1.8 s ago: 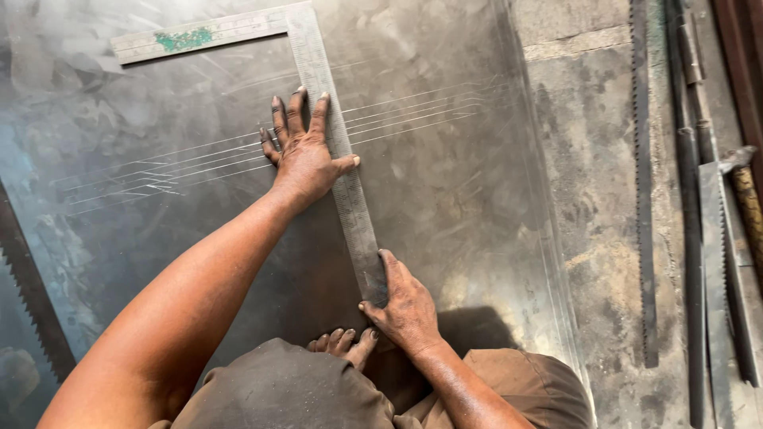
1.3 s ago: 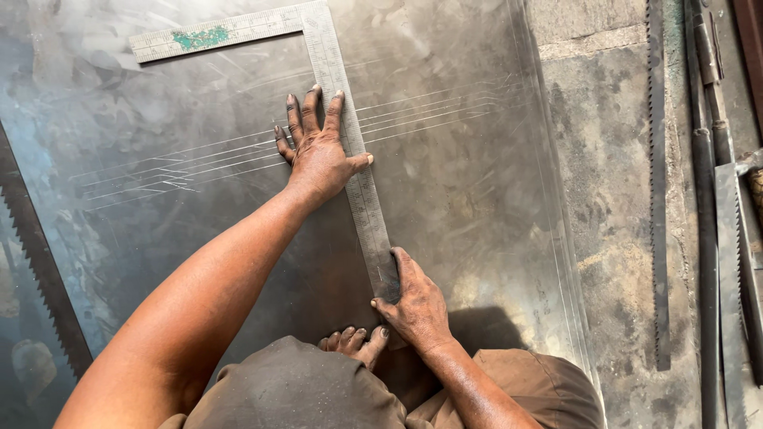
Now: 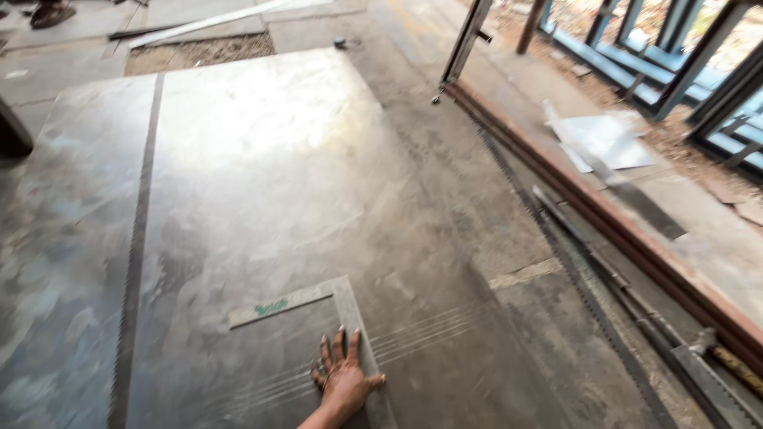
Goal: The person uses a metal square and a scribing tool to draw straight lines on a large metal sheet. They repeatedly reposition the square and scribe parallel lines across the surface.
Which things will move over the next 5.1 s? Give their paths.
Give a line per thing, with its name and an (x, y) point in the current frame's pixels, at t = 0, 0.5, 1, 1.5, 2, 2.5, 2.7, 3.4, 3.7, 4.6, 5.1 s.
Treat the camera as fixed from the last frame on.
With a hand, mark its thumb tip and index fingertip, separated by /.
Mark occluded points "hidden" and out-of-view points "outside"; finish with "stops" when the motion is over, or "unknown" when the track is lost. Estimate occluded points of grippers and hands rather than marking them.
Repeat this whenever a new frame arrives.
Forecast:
small dark scribing tool: hidden hidden hidden hidden hidden (409, 355) (396, 337) (365, 304) (406, 423) outside hidden
left hand: (384, 381)/(355, 330) (389, 382)/(358, 328) (387, 384)/(359, 333) (387, 386)/(358, 331) (388, 386)/(359, 333) (393, 394)/(363, 338) (396, 395)/(365, 339) (382, 409)/(365, 341) (381, 402)/(365, 337) (389, 387)/(358, 330) (373, 397)/(340, 334)
right hand: outside/(416, 392) outside/(410, 422) outside outside outside (409, 369)/(409, 361) (396, 347)/(396, 333) (369, 317)/(368, 299) outside/(406, 403) outside outside

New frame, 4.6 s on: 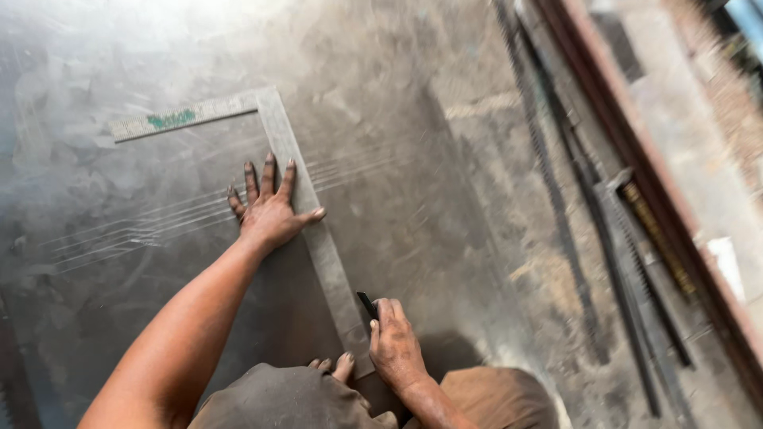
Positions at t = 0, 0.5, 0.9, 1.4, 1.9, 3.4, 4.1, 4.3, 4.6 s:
L-shaped metal square: (286, 153) (267, 150) (252, 152) (261, 148) stops
left hand: (327, 215)/(291, 157) (310, 224)/(271, 161) (300, 223)/(253, 162) (305, 227)/(266, 164) stops
right hand: (372, 318)/(375, 302) (320, 354)/(338, 302) (312, 358)/(331, 298) (318, 357)/(334, 298) stops

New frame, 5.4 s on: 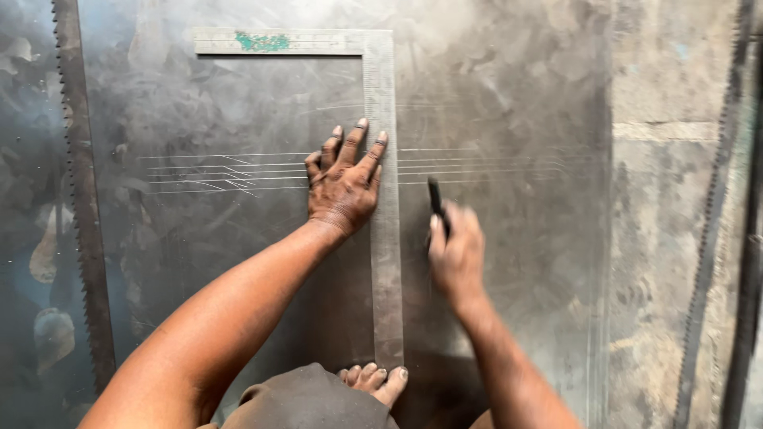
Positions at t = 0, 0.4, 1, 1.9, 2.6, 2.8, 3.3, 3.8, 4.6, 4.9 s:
L-shaped metal square: (381, 110) (381, 109) (380, 110) (378, 109) (345, 97) (346, 95) (346, 96) (348, 94) (352, 99) (355, 105)
small dark scribing tool: (436, 203) (400, 84) (400, 275) hidden (359, 288) (357, 295) (349, 305) (361, 300) (365, 311) (366, 334)
left hand: (382, 166)/(388, 130) (380, 173)/(389, 133) (380, 165)/(386, 130) (379, 167)/(386, 131) (378, 179)/(348, 108) (373, 184)/(349, 111) (369, 180)/(348, 111) (374, 184)/(349, 112) (374, 181)/(353, 121) (371, 196)/(353, 136)
right hand: (436, 219)/(440, 206) (396, 97)/(398, 66) (407, 292)/(405, 256) (423, 310)/(409, 272) (349, 329)/(378, 272) (344, 332)/(376, 274) (337, 336)/(373, 280) (343, 331)/(377, 279) (349, 342)/(380, 289) (349, 357)/(381, 302)

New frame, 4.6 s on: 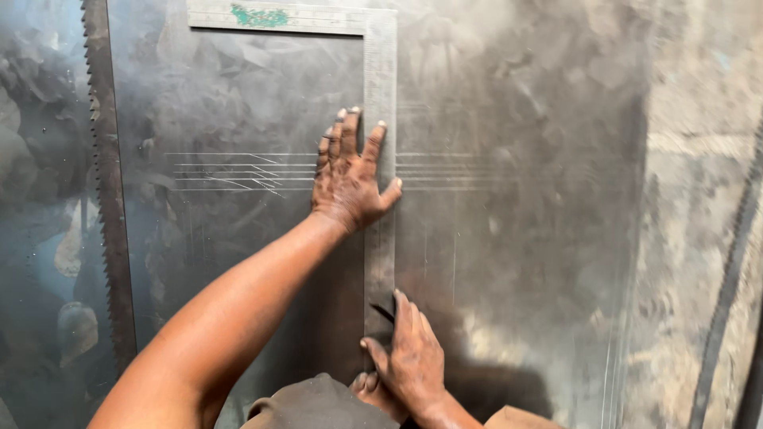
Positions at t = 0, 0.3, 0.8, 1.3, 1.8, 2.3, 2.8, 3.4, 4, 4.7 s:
L-shaped metal square: (380, 98) (381, 104) (379, 127) (378, 104) (376, 100) (374, 100) (376, 107) (374, 117) (369, 107) (375, 106)
small dark scribing tool: (384, 313) (383, 336) (380, 364) (378, 331) (374, 307) (374, 318) (474, 156) (395, 99) (426, 212) (459, 332)
left hand: (398, 182)/(379, 120) (394, 198)/(379, 136) (395, 206)/(379, 146) (393, 187)/(377, 129) (399, 173)/(377, 111) (390, 178)/(370, 122) (393, 199)/(375, 145) (380, 196)/(375, 158) (374, 179)/(369, 142) (403, 234)/(363, 145)
right hand: (367, 343)/(399, 292) (366, 358)/(399, 305) (389, 352)/(403, 318) (360, 348)/(395, 294) (358, 332)/(392, 280) (360, 341)/(392, 291) (468, 169)/(464, 164) (393, 123)/(404, 82) (393, 204)/(398, 164) (457, 346)/(471, 315)

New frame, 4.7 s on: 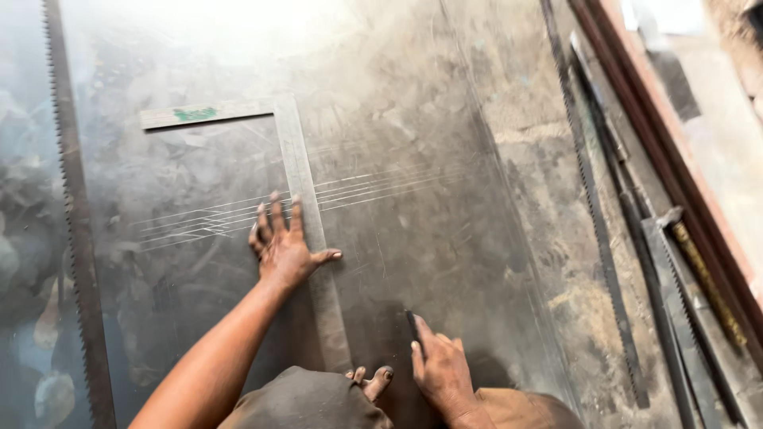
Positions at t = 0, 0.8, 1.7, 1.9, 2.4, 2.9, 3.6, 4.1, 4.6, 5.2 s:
L-shaped metal square: (296, 161) (244, 165) (220, 115) (232, 127) (248, 135) (250, 137) (225, 108) (322, 217) (354, 256) (362, 252)
small dark scribing tool: (412, 327) (427, 290) (422, 80) (395, 52) (414, 57) (408, 51) (389, 41) (390, 55) (420, 87) (435, 80)
left hand: (344, 255)/(295, 192) (249, 221)/(207, 203) (233, 154)/(192, 141) (244, 167)/(201, 156) (251, 169)/(213, 166) (257, 175)/(217, 168) (234, 133)/(201, 128) (328, 290)/(323, 293) (417, 340)/(383, 355) (399, 301)/(378, 306)
right hand: (415, 339)/(419, 308) (420, 307)/(424, 297) (406, 85)/(413, 75) (390, 65)/(401, 47) (400, 70)/(421, 56) (393, 63)/(415, 49) (378, 57)/(401, 32) (390, 80)/(378, 35) (438, 109)/(408, 60) (456, 95)/(431, 59)

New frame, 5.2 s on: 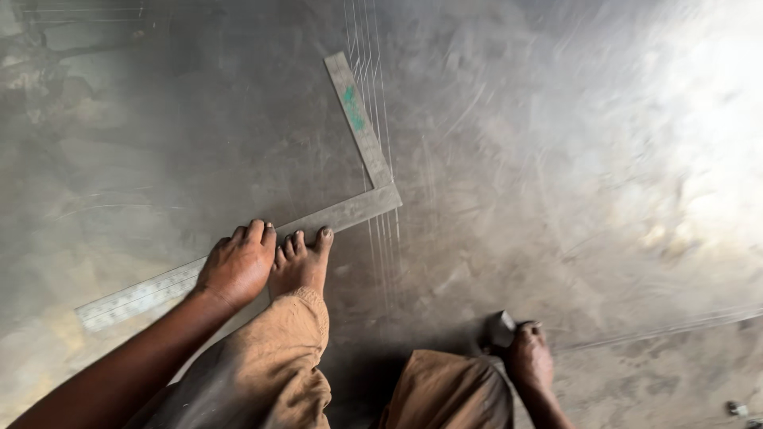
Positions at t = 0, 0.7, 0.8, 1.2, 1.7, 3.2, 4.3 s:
L-shaped metal square: (322, 222) (321, 232) (320, 233) (325, 247) (331, 163) (323, 164) (336, 164)
small dark scribing tool: (505, 325) (499, 323) (497, 324) (498, 323) (504, 330) (420, 216) (418, 175)
left hand: (261, 254)/(261, 232) (254, 272)/(256, 247) (258, 279)/(265, 236) (292, 296)/(272, 257) (296, 195)/(305, 151) (301, 185)/(320, 141) (302, 188)/(323, 148)
right hand: (486, 347)/(530, 324) (480, 345)/(520, 327) (479, 344)/(525, 322) (480, 348)/(530, 322) (481, 353)/(536, 327) (416, 239)/(429, 209) (419, 193)/(424, 165)

